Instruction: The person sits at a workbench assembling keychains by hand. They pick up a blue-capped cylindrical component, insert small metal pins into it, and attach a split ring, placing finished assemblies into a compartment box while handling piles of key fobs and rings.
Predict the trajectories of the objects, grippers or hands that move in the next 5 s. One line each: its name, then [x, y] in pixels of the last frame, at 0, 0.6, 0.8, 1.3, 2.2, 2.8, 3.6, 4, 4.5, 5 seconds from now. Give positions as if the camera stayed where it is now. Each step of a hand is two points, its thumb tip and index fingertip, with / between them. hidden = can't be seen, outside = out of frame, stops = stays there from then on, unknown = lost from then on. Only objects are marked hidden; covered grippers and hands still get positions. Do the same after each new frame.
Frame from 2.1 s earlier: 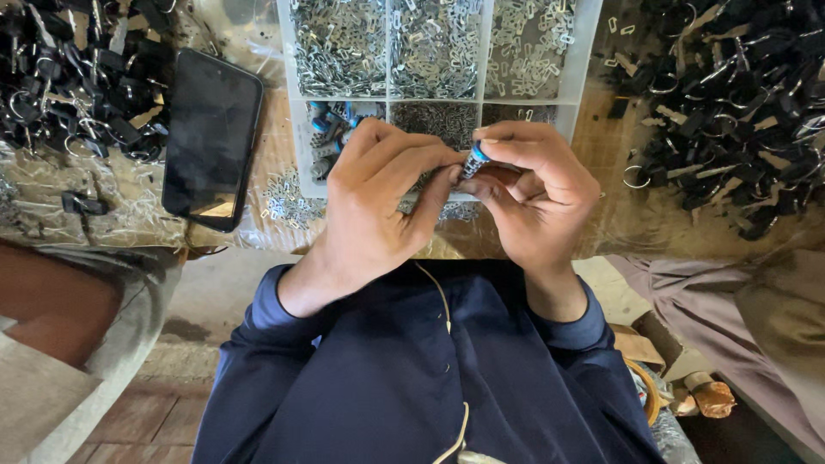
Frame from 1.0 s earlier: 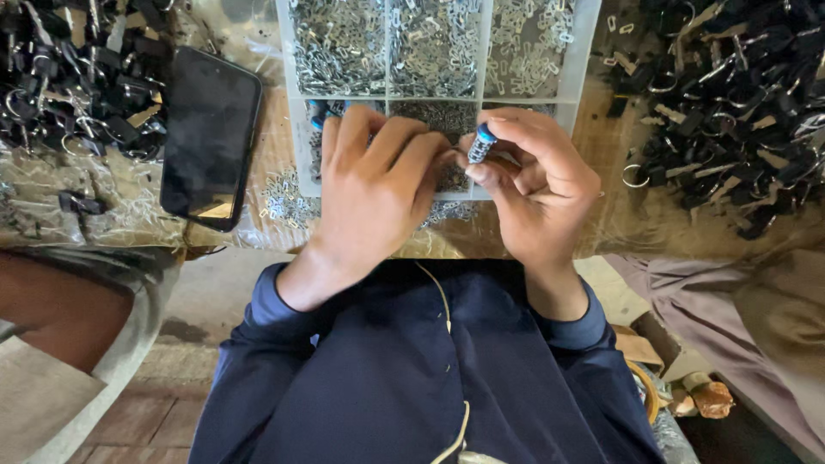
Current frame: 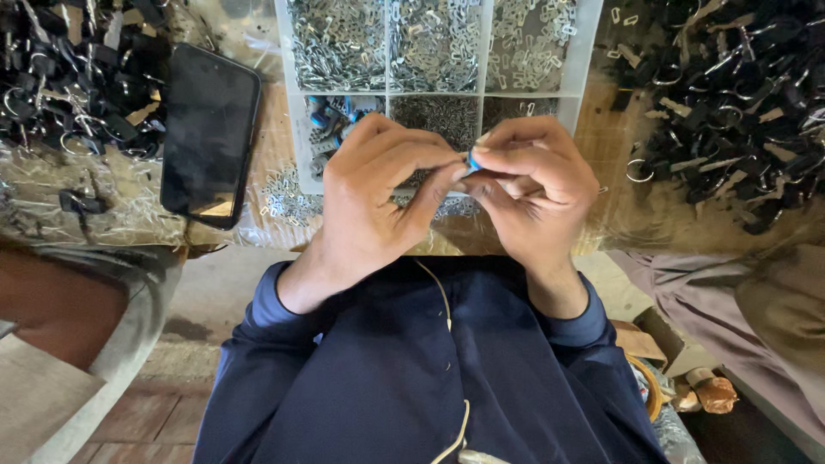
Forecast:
blue-capped grey lock cylinder: [472, 161] [486, 138] [481, 148] [477, 159] [473, 151] [540, 261] [531, 227] [565, 247] [613, 236] [634, 275]
black-headed keys on a split ring: hidden hidden hidden hidden hidden hidden hidden [408, 321] [556, 234] [561, 233]
left hand: [453, 170]/[449, 157] [449, 147]/[437, 138] [451, 170]/[449, 154] [454, 170]/[449, 159] [405, 173]/[401, 166] [523, 177]/[543, 156] outside [372, 305]/[385, 296] [505, 253]/[527, 230] [405, 271]/[418, 266]
right hand: [464, 174]/[481, 151] [473, 162]/[500, 122] [472, 164]/[497, 135] [468, 173]/[493, 149] [461, 168]/[491, 137] [526, 274]/[560, 250] [519, 244]/[546, 216] [549, 263]/[586, 242] [594, 250]/[645, 225] [612, 292]/[664, 261]

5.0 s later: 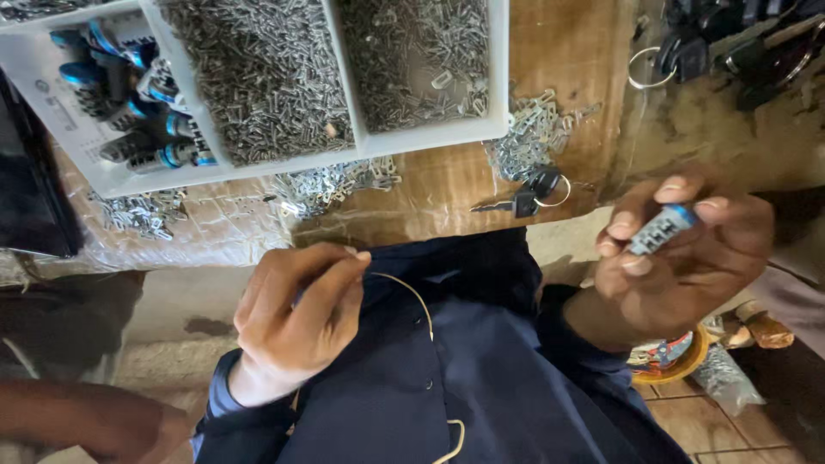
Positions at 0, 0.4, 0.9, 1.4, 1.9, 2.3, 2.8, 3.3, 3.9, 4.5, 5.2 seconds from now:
blue-capped grey lock cylinder: [661, 229] [575, 255] [524, 281] [470, 284] [424, 288] [421, 283] [425, 287] [423, 282] [428, 293] [453, 280] [520, 294]
left hand: [349, 266]/[358, 259] [409, 253]/[427, 227] [462, 238]/[467, 187] [373, 256]/[370, 250] [404, 287]/[389, 286] [378, 272]/[355, 245] [351, 243]/[342, 220] [397, 296]/[385, 294] [354, 248]/[343, 245] [441, 300]/[434, 293] [463, 207]/[479, 148]
right hand: [630, 256]/[706, 205] [559, 292]/[609, 236] [510, 314]/[539, 266] [463, 311]/[482, 272] [427, 307]/[431, 274] [420, 306]/[417, 267] [427, 309]/[427, 270] [423, 306]/[423, 266] [427, 314]/[430, 277] [451, 309]/[457, 265] [514, 328]/[537, 277]

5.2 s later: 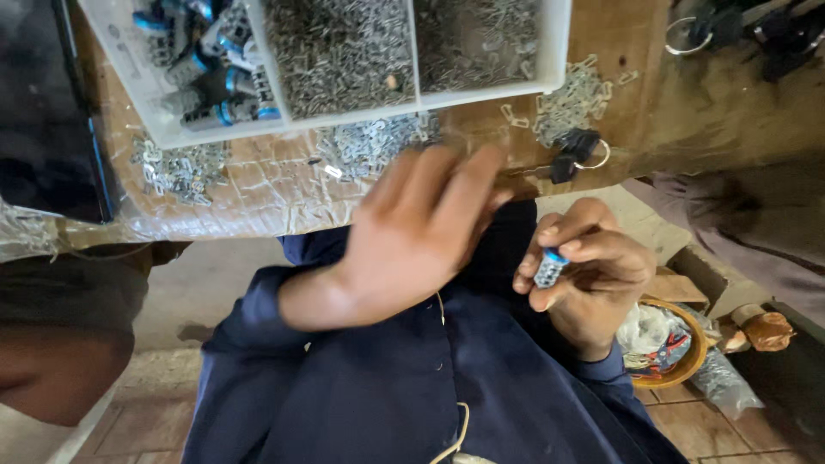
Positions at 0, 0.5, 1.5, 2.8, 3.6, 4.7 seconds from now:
blue-capped grey lock cylinder: [549, 268] [518, 272] [419, 264] [430, 271] [440, 284] [465, 256]
left hand: [499, 177]/[521, 113] [439, 246]/[451, 225] [339, 210]/[267, 167] [318, 244]/[309, 213] [435, 309]/[434, 281] [457, 273]/[454, 265]
right hand: [544, 301]/[565, 251] [509, 298]/[527, 255] [426, 288]/[417, 249] [432, 294]/[426, 256] [449, 304]/[438, 267] [467, 285]/[468, 237]

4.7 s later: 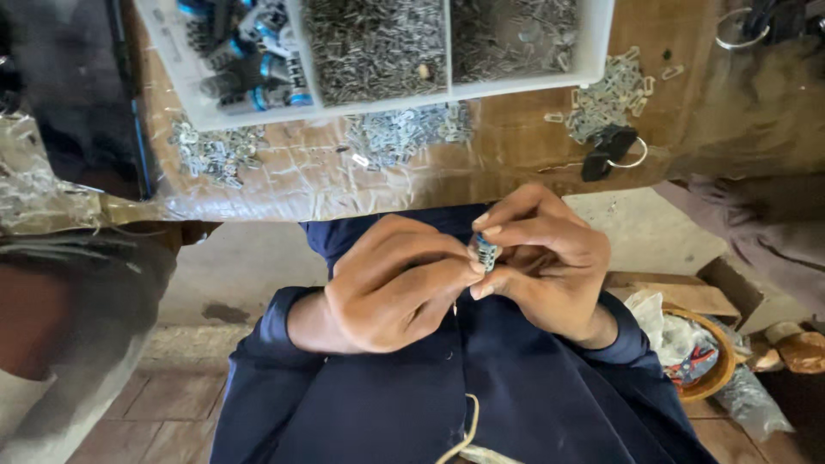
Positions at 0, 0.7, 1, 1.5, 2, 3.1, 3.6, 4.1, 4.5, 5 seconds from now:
blue-capped grey lock cylinder: [486, 251] [669, 247] [507, 237] [442, 276] hidden hidden hidden hidden hidden hidden
black-headed keys on a split ring: [610, 152] [612, 163] [362, 248] [371, 328] hidden hidden hidden hidden hidden hidden
left hand: [477, 269]/[474, 260] [561, 186]/[591, 153] [459, 245]/[444, 235] [415, 311]/[427, 304] [236, 127]/[200, 116] [250, 148]/[228, 153] [252, 148]/[231, 154] [254, 149]/[233, 153] [253, 148]/[238, 152] [249, 151]/[230, 156]
right hand: [486, 281]/[490, 232] [670, 257]/[684, 238] [517, 236]/[515, 220] [441, 278]/[433, 256] [443, 168]/[431, 147] [407, 191]/[394, 163] [458, 159]/[456, 150] [453, 162]/[451, 146] [456, 169]/[457, 147] [478, 156]/[483, 126]

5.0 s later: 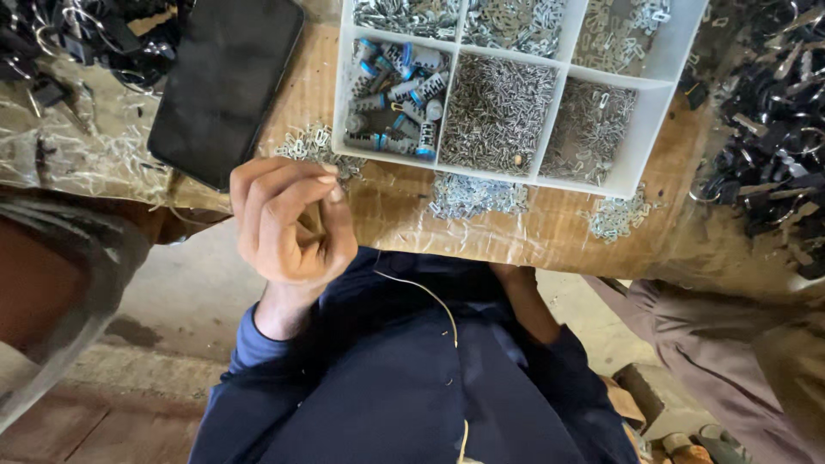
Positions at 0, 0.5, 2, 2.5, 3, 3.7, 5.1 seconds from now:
blue-capped grey lock cylinder: hidden hidden [536, 140] [532, 142] [527, 139] [509, 138] [533, 132]
left hand: [329, 176]/[324, 175] [397, 117]/[411, 83] [502, 151]/[505, 131] [507, 158]/[513, 144] [500, 151]/[496, 135] [495, 141]/[478, 137] [503, 139]/[504, 127]
right hand: [465, 230]/[474, 206] [533, 251]/[537, 225] [530, 148]/[553, 110] [521, 153]/[548, 130] [530, 157]/[547, 128] [525, 136]/[521, 124] [537, 139]/[553, 102]

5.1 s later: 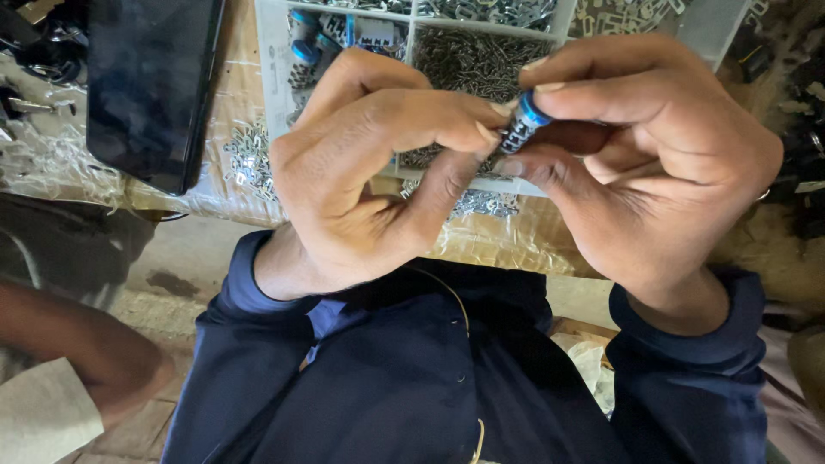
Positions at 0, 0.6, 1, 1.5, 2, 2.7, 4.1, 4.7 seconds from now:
blue-capped grey lock cylinder: [523, 122] [501, 128] [501, 134] [523, 120] [524, 137] [512, 142] [516, 158] [480, 166]
left hand: [483, 135]/[477, 127] [473, 146]/[449, 147] [495, 141]/[452, 128] [476, 134]/[475, 123] [489, 140]/[464, 118] [489, 148]/[446, 143] [481, 155]/[432, 141] [480, 181]/[437, 162]
right hand: [530, 130]/[549, 84] [514, 130]/[515, 108] [515, 149]/[520, 102] [527, 138]/[551, 92] [517, 161]/[551, 106] [489, 163]/[527, 125] [486, 170]/[541, 137] [491, 162]/[499, 155]

